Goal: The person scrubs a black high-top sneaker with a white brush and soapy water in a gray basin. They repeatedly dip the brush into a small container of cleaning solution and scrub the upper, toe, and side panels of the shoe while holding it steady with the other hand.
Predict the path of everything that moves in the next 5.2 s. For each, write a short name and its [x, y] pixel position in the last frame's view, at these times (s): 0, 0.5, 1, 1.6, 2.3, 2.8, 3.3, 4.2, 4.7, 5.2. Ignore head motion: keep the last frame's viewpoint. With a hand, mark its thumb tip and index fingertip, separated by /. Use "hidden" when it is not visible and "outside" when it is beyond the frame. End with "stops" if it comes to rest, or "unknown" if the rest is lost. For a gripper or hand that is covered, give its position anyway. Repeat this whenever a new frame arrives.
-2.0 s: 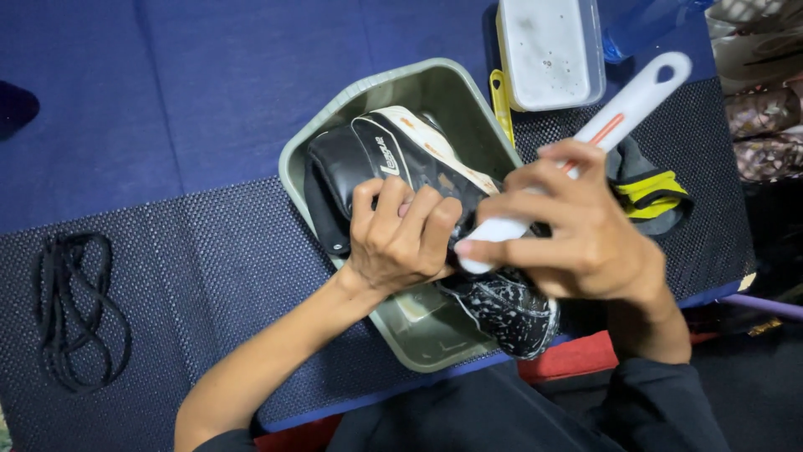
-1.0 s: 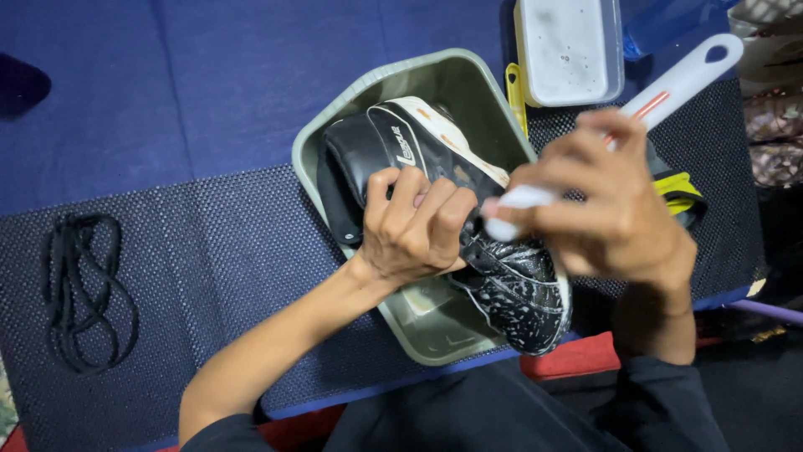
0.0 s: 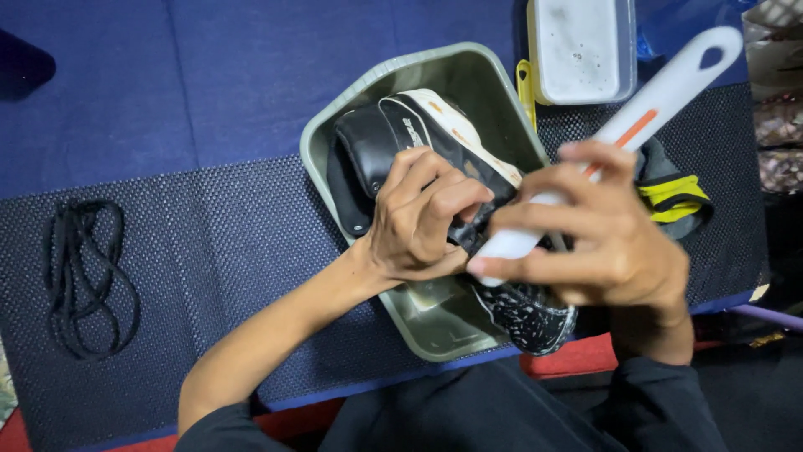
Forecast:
black high-top sneaker: [455, 211] [454, 212] [455, 216] [455, 212] [454, 212] [457, 211] [461, 210] [467, 209] [476, 206] [487, 204]
white brush with orange stripe: [605, 158] [610, 128] [542, 131] [589, 123] [616, 124] [662, 134] [665, 131] [666, 205] [691, 257] [694, 275]
left hand: [464, 221]/[481, 193] [461, 209]/[475, 197] [469, 245]/[463, 188] [474, 260]/[468, 188] [461, 215]/[477, 196] [458, 193]/[485, 193] [460, 190]/[486, 189] [458, 190]/[488, 185] [465, 177]/[503, 166] [494, 166]/[550, 137]
right hand: [514, 250]/[474, 256] [498, 261]/[489, 267] [512, 250]/[490, 267] [517, 238]/[479, 251] [535, 215]/[496, 228] [562, 204]/[533, 213] [552, 204]/[526, 210] [615, 291]/[596, 295] [651, 346]/[593, 351] [649, 341]/[597, 353]

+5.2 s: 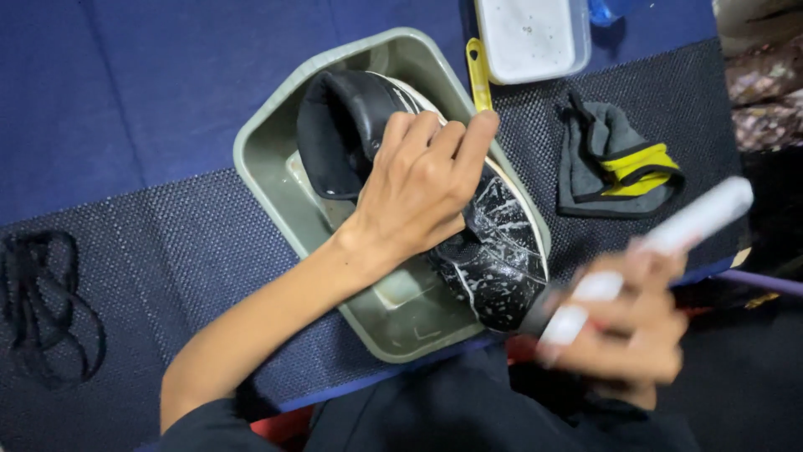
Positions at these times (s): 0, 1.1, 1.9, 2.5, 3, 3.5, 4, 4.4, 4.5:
white brush with orange stripe: [642, 259] [622, 214] [575, 212] [572, 198] [562, 279] [606, 339] [640, 337] [609, 309] [634, 286]
left hand: [434, 155]/[484, 121] [471, 140]/[525, 121] [473, 137]/[521, 135] [479, 131]/[516, 139] [472, 141]/[520, 140] [469, 138]/[519, 135] [465, 138]/[512, 138] [469, 188]/[494, 159] [463, 190]/[483, 164]
right hand: [594, 332]/[551, 344] [562, 299]/[530, 273] [475, 268]/[477, 275] [472, 275]/[465, 280] [450, 323]/[441, 315] [475, 363]/[482, 358] [523, 370]/[510, 368] [553, 381]/[528, 364] [557, 379]/[537, 356]

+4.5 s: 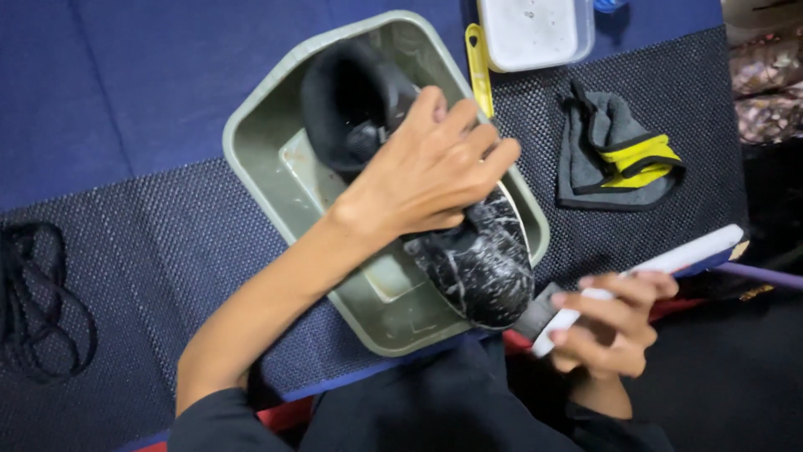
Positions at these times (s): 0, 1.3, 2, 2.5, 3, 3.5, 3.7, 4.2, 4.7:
black high-top sneaker: [420, 183] [388, 196] [384, 207] [386, 206] [382, 206] [375, 213] [374, 213] [378, 209] [373, 213]
white brush with orange stripe: [634, 279] [590, 258] [584, 211] [553, 136] [548, 147] [545, 184] [541, 163] [723, 41] [594, 28]
left hand: [459, 183]/[478, 157] [397, 262]/[413, 173] [393, 269]/[410, 175] [396, 275]/[417, 166] [390, 292]/[414, 169] [384, 271]/[402, 178] [387, 271]/[405, 179] [381, 196]/[396, 174] [372, 276]/[398, 174]
right hand: [556, 375]/[536, 351] [532, 343]/[477, 348] [490, 287]/[480, 293] [522, 239]/[476, 214] [503, 217]/[473, 221] [501, 300]/[439, 225] [472, 244]/[421, 214] [590, 77]/[572, 5] [547, 19]/outside

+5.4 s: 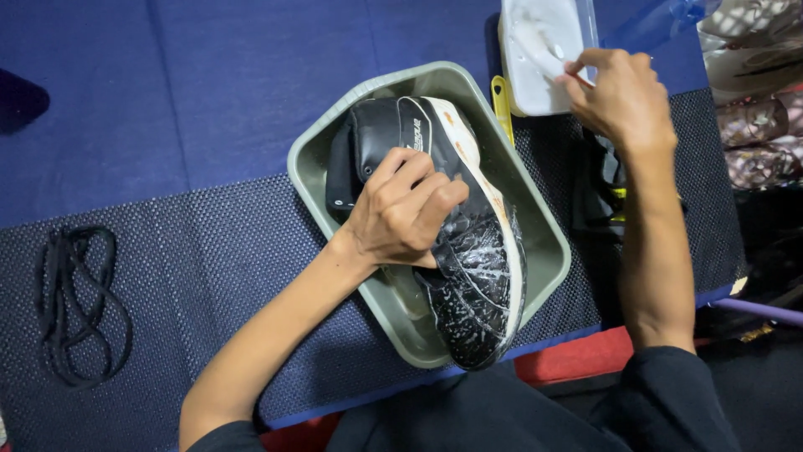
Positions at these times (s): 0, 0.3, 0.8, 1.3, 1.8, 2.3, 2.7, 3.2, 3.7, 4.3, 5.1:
white brush with orange stripe: [590, 85] [588, 89] [588, 87] [589, 87] [598, 95] [636, 66] [667, 68] [660, 73] [631, 81] [691, 83] [604, 121]
right hand: [563, 81]/[569, 75] [564, 79]/[568, 77] [559, 78]/[567, 81] [562, 78]/[570, 79] [568, 79]/[579, 78] [607, 55]/[617, 44] [656, 36]/[660, 41] [670, 50]/[688, 6] [643, 72]/[668, 36] [687, 76]/[697, 42] [631, 97]/[631, 93]

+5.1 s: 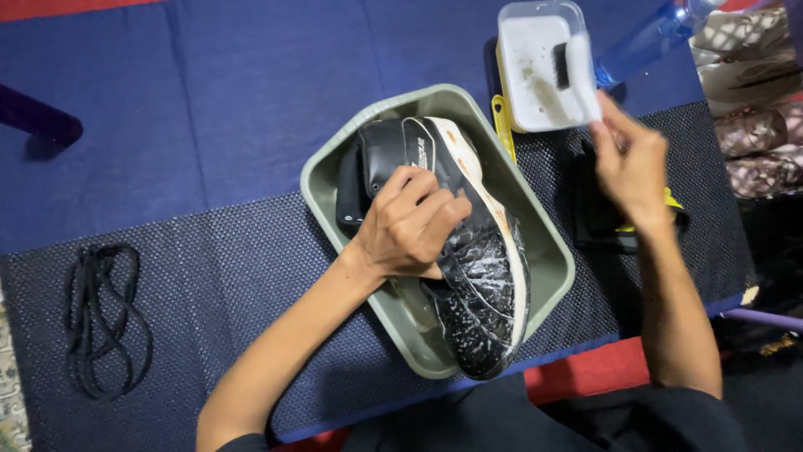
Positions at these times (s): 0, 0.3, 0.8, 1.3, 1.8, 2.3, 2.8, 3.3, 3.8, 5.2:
white brush with orange stripe: [601, 136] [746, 123] [728, 91] [599, 226] [556, 204] [556, 186] [564, 175] [551, 181] [549, 208] [589, 203]
left hand: [447, 287]/[460, 211] [449, 286]/[459, 210] [448, 283]/[458, 214] [445, 278]/[458, 213] [445, 258]/[458, 212] [459, 213]/[453, 209] [451, 213]/[454, 205] [450, 212]/[455, 206] [446, 208]/[455, 207] [455, 213]/[463, 212]
right hand: [626, 112]/[626, 108] [759, 111]/[738, 99] [712, 91]/[740, 56] [558, 264]/[517, 213] [501, 252]/[475, 233] [502, 231]/[455, 228] [500, 242]/[454, 239] [505, 239]/[450, 243] [495, 258]/[449, 265] [520, 256]/[489, 241]

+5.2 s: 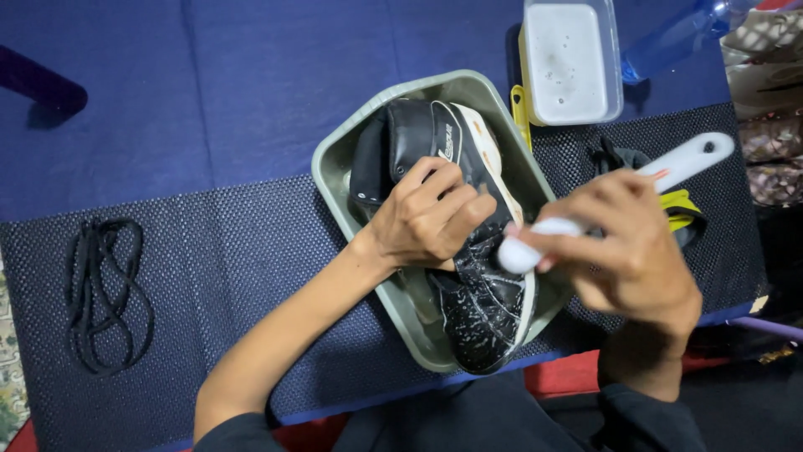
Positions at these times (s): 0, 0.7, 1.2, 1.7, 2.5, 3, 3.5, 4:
white brush with orange stripe: [616, 202] [626, 213] [620, 224] [603, 225] [607, 211] [617, 228] [615, 262] [614, 273]
right hand: [538, 253]/[507, 236] [561, 255]/[524, 238] [565, 264]/[540, 255] [560, 249]/[544, 238] [561, 248]/[550, 238] [587, 294]/[553, 285] [572, 315]/[535, 325] [578, 330]/[534, 319]

